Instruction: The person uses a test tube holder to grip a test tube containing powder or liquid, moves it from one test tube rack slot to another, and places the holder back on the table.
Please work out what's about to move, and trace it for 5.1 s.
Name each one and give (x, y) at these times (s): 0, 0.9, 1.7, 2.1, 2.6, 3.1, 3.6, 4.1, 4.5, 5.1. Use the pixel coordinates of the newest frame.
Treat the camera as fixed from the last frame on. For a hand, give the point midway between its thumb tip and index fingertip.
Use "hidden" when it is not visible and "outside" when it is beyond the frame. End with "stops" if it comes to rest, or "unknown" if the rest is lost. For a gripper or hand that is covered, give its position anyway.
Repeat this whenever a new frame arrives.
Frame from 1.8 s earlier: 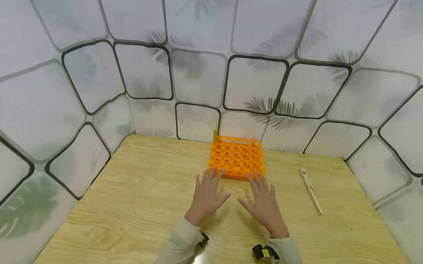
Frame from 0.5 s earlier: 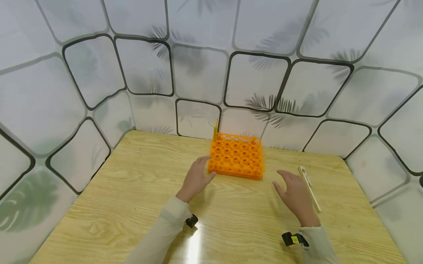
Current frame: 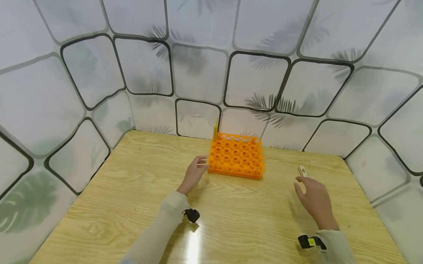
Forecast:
wooden test tube holder: (305, 174) (305, 174) (308, 181) (305, 179) (302, 180) (303, 180) (304, 180) (305, 180) (312, 178) (320, 174)
right hand: (295, 182) (309, 186) (309, 185) (307, 187) (309, 186) (311, 186) (308, 187) (310, 187) (316, 186) (325, 178)

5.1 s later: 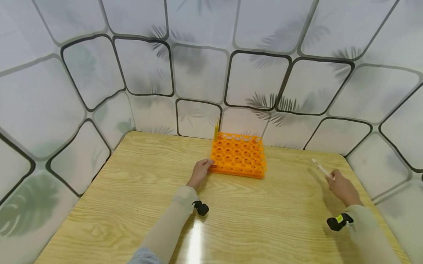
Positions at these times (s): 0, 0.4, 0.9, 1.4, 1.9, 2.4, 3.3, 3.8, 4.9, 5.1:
wooden test tube holder: (326, 172) (329, 169) (327, 167) (324, 163) (320, 161) (314, 158) (303, 151) (297, 147) (276, 140) (274, 138)
right hand: (326, 176) (328, 174) (326, 174) (325, 171) (320, 168) (315, 167) (308, 161) (303, 157) (281, 146) (279, 145)

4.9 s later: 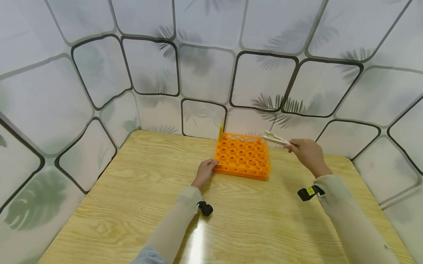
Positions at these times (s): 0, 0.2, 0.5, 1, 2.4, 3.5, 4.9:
wooden test tube holder: (282, 142) (279, 139) (276, 135) (269, 128) (257, 104) (240, 103) (235, 112)
right hand: (286, 148) (284, 146) (281, 143) (275, 135) (263, 112) (246, 110) (242, 118)

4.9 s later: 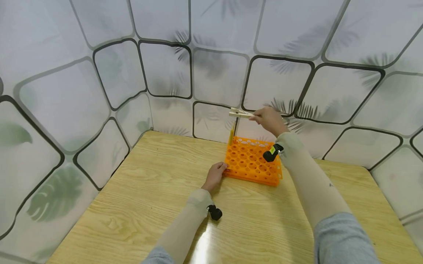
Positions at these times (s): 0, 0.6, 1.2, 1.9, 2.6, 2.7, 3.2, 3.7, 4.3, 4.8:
wooden test tube holder: (247, 115) (245, 118) (245, 120) (244, 121) (244, 121) stops
right hand: (254, 122) (252, 124) (252, 126) (250, 128) (252, 127) (252, 127) (253, 127) (253, 128) (252, 129) (250, 131)

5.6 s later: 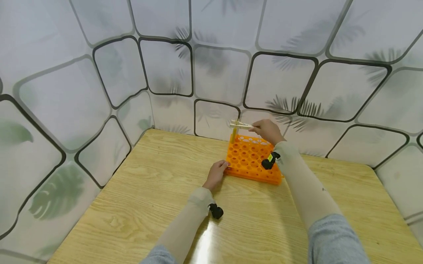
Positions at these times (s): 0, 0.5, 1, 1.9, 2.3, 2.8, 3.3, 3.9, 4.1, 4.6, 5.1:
wooden test tube holder: (246, 126) (246, 129) (246, 131) (245, 134) stops
right hand: (249, 131) (251, 134) (251, 136) (249, 139) (251, 140) (251, 141) (249, 141) (246, 139) stops

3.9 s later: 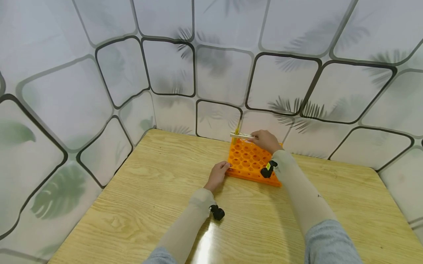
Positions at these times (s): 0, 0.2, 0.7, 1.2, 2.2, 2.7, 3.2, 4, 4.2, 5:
wooden test tube holder: (247, 136) (247, 136) (247, 137) (247, 137) (248, 134) (248, 132) (249, 130) (253, 130) (255, 130) hidden
test tube with yellow contents: (236, 134) (236, 134) (236, 134) (236, 134) (237, 131) (237, 130) (238, 128) (242, 128) (244, 129) hidden
right hand: (248, 140) (248, 139) (247, 139) (247, 139) (249, 137) (249, 134) (251, 132) (255, 131) (257, 132) unknown

